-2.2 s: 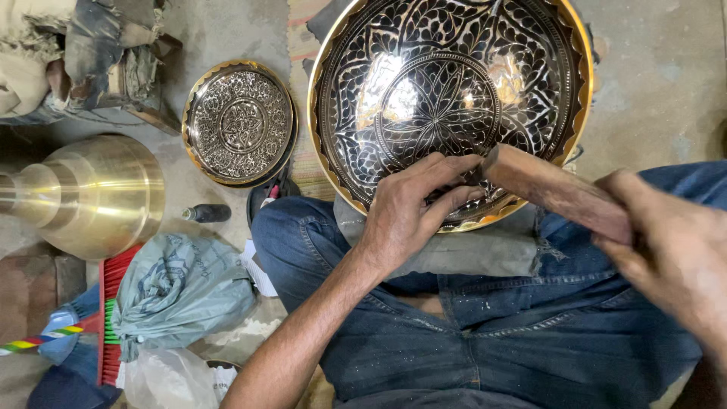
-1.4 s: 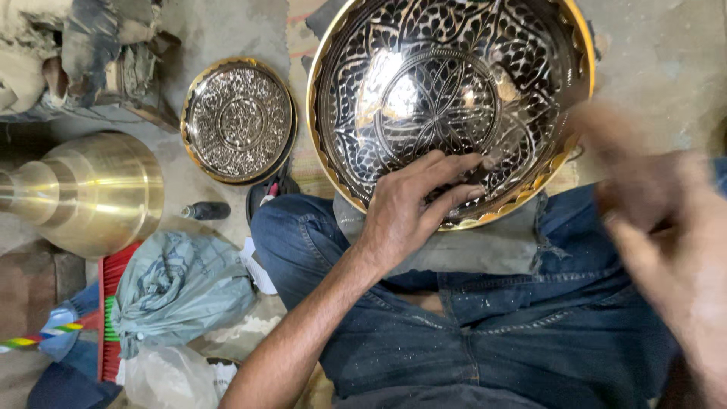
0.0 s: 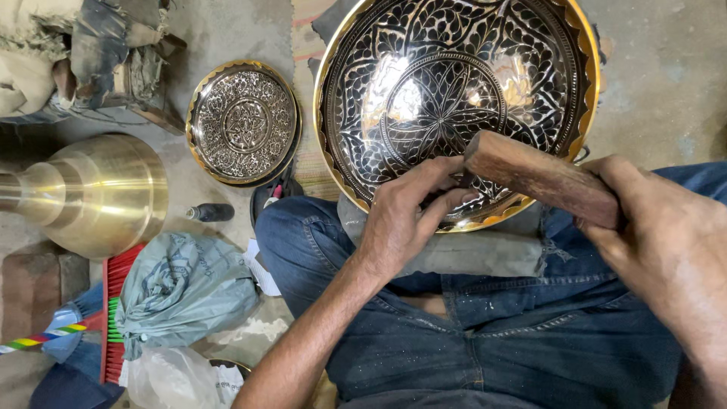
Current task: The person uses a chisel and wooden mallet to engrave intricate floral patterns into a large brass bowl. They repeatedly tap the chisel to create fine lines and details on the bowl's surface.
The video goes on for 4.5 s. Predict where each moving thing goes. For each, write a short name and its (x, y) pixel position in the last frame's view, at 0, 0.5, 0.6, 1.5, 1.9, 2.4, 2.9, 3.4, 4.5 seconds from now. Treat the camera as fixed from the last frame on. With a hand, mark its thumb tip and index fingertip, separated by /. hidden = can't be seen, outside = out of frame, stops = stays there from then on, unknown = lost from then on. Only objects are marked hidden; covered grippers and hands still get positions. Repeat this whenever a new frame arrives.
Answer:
wooden mallet stick: (548, 180) (586, 149) (541, 182) (538, 185) (583, 162) (536, 189) (540, 193) (545, 197) (602, 170)
small metal chisel: (461, 177) (468, 174) (460, 177) (458, 180) (473, 175) (464, 181) (466, 184) (469, 184) (412, 166)
left hand: (464, 197)/(460, 160) (466, 196)/(467, 162) (463, 197)/(462, 161) (464, 195)/(463, 160) (468, 199)/(473, 163) (470, 198)/(472, 157) (472, 201)/(475, 160) (469, 201)/(476, 161) (427, 180)/(426, 153)
right hand: (585, 217)/(592, 176) (586, 201)/(622, 178) (579, 223)/(587, 186) (574, 222)/(586, 188) (569, 218)/(603, 182) (579, 238)/(594, 205) (575, 239)/(590, 207) (578, 240)/(584, 198) (569, 215)/(613, 213)

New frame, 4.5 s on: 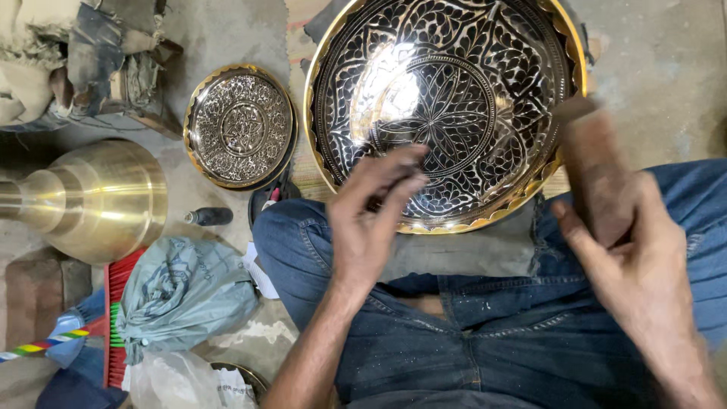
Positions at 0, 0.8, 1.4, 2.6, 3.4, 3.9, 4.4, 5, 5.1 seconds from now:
wooden mallet stick: (596, 168) (550, 161) (540, 130) (531, 159) (535, 162) (535, 155) (530, 171) (555, 148) (540, 164)
small metal chisel: (407, 168) (449, 168) (450, 169) (448, 172) (450, 173) (454, 171) (452, 176) (458, 173) (458, 173)
left hand: (422, 182)/(420, 155) (458, 188)/(451, 156) (456, 185)/(451, 161) (457, 184)/(450, 159) (456, 188)/(448, 156) (455, 189)/(450, 159) (454, 191)/(452, 158) (456, 190)/(459, 165) (456, 192)/(457, 162)
right hand: (564, 214)/(608, 211) (577, 208)/(591, 134) (587, 167)/(587, 127) (595, 186)/(586, 139) (588, 189)/(576, 149) (579, 190)/(590, 154) (578, 195)/(586, 167) (582, 204)/(595, 170) (583, 204)/(592, 167)

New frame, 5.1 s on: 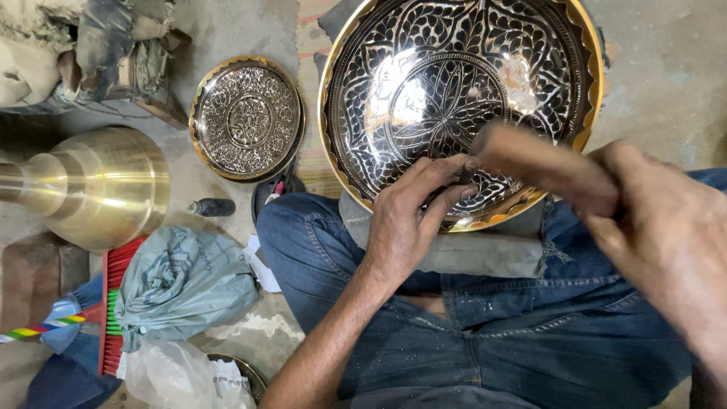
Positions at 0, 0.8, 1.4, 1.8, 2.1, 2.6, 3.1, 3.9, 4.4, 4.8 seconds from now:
wooden mallet stick: (548, 167) (557, 178) (558, 182) (573, 172) (541, 177) (546, 145) (583, 124) (567, 147) (540, 176) (541, 183)
left hand: (463, 192)/(466, 161) (469, 190)/(471, 153) (473, 197)/(476, 158) (463, 188)/(464, 158) (459, 186)/(453, 152) (463, 186)/(456, 155) (463, 185)/(454, 153) (462, 187)/(459, 156) (462, 188)/(460, 154) (460, 187)/(459, 149)
right hand: (589, 209)/(600, 172) (600, 218)/(604, 179) (597, 221)/(599, 187) (596, 222)/(607, 180) (591, 217)/(583, 166) (582, 191)/(590, 156) (596, 176)/(621, 131) (585, 197)/(596, 153) (601, 221)/(601, 181) (591, 228)/(593, 183)

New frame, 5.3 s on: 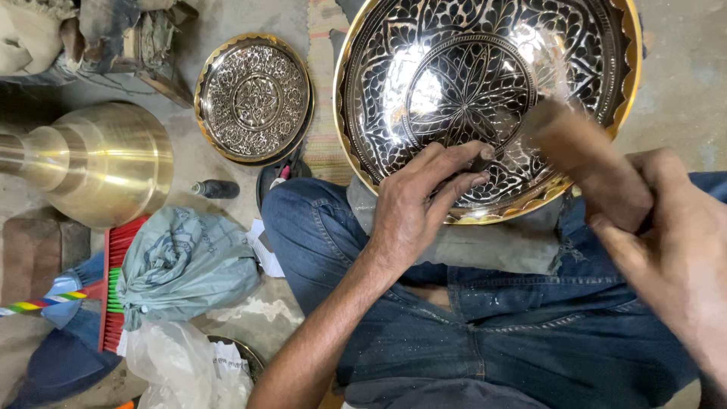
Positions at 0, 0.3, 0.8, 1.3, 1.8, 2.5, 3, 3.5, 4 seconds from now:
wooden mallet stick: (591, 162) (553, 180) (594, 161) (576, 168) (612, 95) (585, 166) (609, 149) (576, 167) (590, 160)
small metal chisel: (480, 161) (472, 167) (483, 164) (475, 163) (469, 149) (493, 155) (496, 155) (489, 157) (499, 155)
left hand: (474, 180)/(479, 144) (473, 179)/(479, 141) (475, 182)/(483, 146) (473, 180)/(483, 152) (472, 171)/(471, 140) (489, 176)/(494, 142) (488, 177)/(498, 143) stops
right hand: (598, 210)/(625, 164) (602, 226)/(610, 185) (598, 215)/(629, 170) (585, 211)/(619, 166) (582, 157)/(630, 112) (628, 216)/(638, 155) (640, 193)/(652, 171) (622, 211)/(627, 173) (627, 197)/(640, 164)

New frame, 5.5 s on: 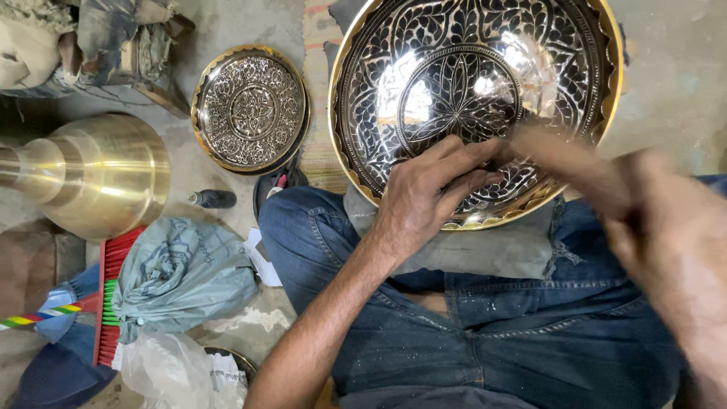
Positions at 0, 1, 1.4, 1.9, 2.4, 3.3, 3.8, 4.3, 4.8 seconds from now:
wooden mallet stick: (576, 168) (602, 172) (615, 171) (579, 160) (582, 163) (578, 173) (594, 156) (636, 153) (603, 148)
small metal chisel: (494, 162) (473, 146) (486, 147) (488, 160) (492, 159) (494, 164) (508, 159) stops
left hand: (488, 183)/(496, 140) (477, 163)/(482, 142) (485, 172)/(488, 140) (483, 177)/(491, 142) (484, 177)/(494, 141) (498, 181)/(502, 154) (504, 179)/(508, 146) (503, 178)/(510, 140) (503, 182)/(514, 150)
right hand: (616, 220)/(634, 184) (606, 213)/(631, 171) (589, 210)/(630, 207) (614, 185)/(617, 137) (623, 196)/(628, 157) (605, 211)/(620, 155) (625, 192)/(636, 149) (627, 190)/(644, 159) (618, 182)/(646, 152)

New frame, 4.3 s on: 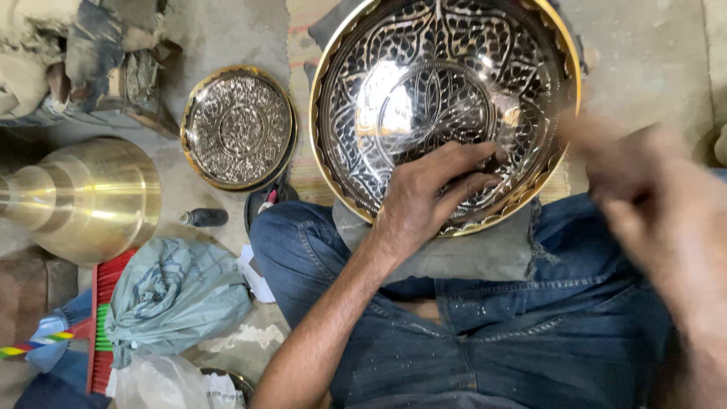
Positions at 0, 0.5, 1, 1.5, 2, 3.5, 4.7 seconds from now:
wooden mallet stick: (608, 153) (576, 150) (563, 155) (554, 159) (580, 158) (640, 138) (661, 121)
right hand: (603, 190)/(615, 159) (593, 183)/(615, 153) (591, 188)/(604, 162) (593, 183)/(596, 156) (602, 168)/(618, 143) (584, 181)/(606, 157) (595, 162)/(637, 141)

